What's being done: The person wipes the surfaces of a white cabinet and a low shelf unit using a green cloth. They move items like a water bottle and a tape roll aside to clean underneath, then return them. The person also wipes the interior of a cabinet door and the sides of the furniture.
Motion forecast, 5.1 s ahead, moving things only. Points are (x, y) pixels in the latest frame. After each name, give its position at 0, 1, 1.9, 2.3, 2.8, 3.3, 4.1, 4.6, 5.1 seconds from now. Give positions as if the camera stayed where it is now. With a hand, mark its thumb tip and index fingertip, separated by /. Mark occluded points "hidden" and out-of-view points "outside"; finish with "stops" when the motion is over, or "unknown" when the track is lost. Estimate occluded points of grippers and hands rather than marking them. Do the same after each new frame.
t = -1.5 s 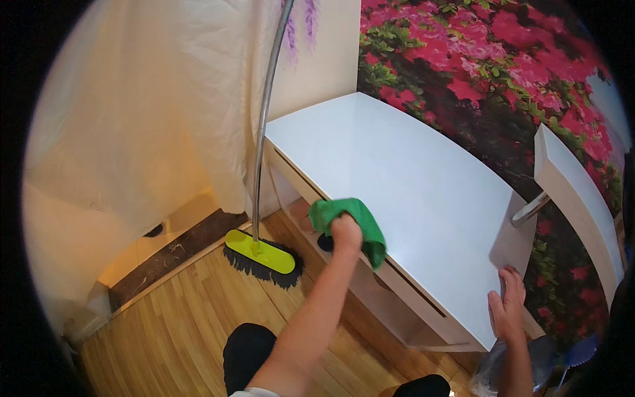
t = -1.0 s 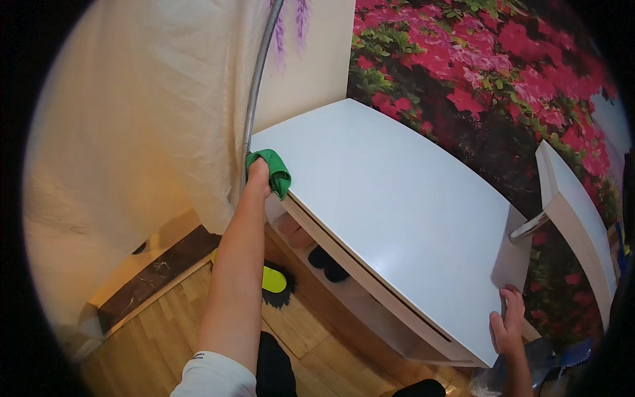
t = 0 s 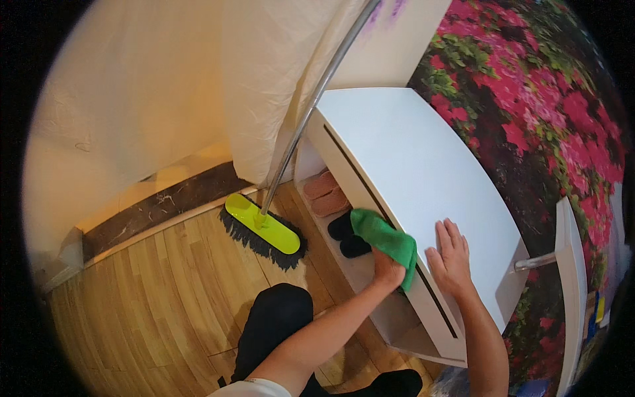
green cleaning cloth: (387, 241) (300, 146) (303, 156) (307, 160) (299, 175) (351, 119) (335, 108) (447, 216) (440, 202)
left hand: (403, 240)/(400, 238) (295, 136)/(296, 134) (315, 158)/(313, 154) (315, 162)/(314, 159) (307, 184)/(305, 179) (361, 130)/(355, 116) (354, 105)/(342, 91) (432, 238)/(451, 217) (458, 214)/(452, 189)
right hand: (429, 252)/(441, 225) (431, 263)/(443, 232) (434, 268)/(446, 234) (435, 268)/(448, 236) (429, 261)/(443, 231) (426, 255)/(440, 229) (425, 252)/(440, 226) (439, 250)/(458, 231) (400, 372)/(405, 369)

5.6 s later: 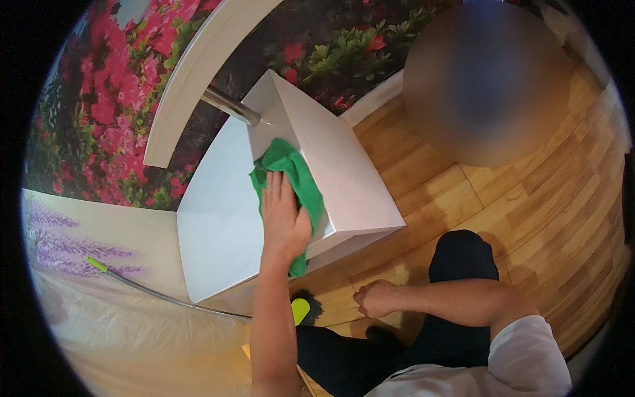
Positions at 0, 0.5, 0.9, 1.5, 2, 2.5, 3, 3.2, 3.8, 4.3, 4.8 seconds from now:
green cleaning cloth: (289, 189) (315, 205) (309, 220) (229, 265) (315, 204) (361, 196) (402, 256) (332, 269) (264, 279) (287, 268) (275, 274)
left hand: (298, 202)/(281, 170) (334, 228)/(321, 208) (313, 242)/(300, 230) (250, 278)/(224, 263) (336, 231)/(310, 199) (372, 223)/(365, 200) (386, 260)/(382, 258) (306, 276)/(318, 263) (242, 293)/(246, 274) (300, 260)/(281, 262) (282, 261)/(268, 268)
right hand: (362, 310)/(365, 303) (361, 303)/(367, 296) (371, 292)/(376, 290) (378, 294)/(382, 292) (373, 301)/(379, 293) (386, 302)/(391, 291) (397, 300)/(401, 289) (393, 306)/(397, 295) (373, 295)/(371, 284) (299, 201)/(284, 182) (318, 223)/(295, 190)

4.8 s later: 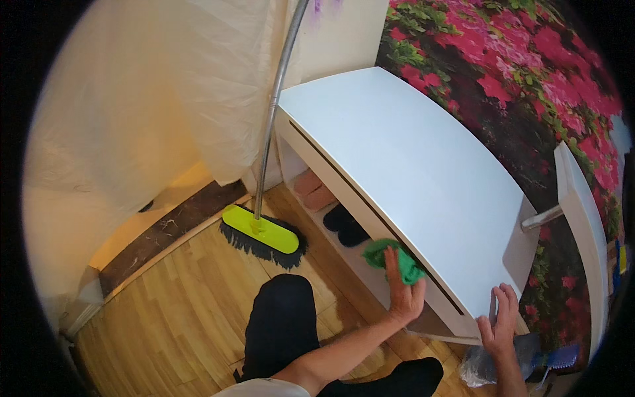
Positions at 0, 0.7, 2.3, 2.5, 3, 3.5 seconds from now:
green cleaning cloth: (395, 260) (277, 132) (449, 339) (442, 336) (411, 333) (396, 365)
left hand: (422, 275)/(400, 251) (276, 127)/(279, 130) (466, 352)/(461, 339) (451, 344)/(445, 328) (417, 321)/(421, 317) (408, 362)/(411, 358)
right hand: (483, 320)/(500, 292) (475, 330)/(497, 296) (468, 308)/(486, 279) (464, 308)/(483, 278) (468, 311)/(490, 281) (476, 317)/(498, 286)

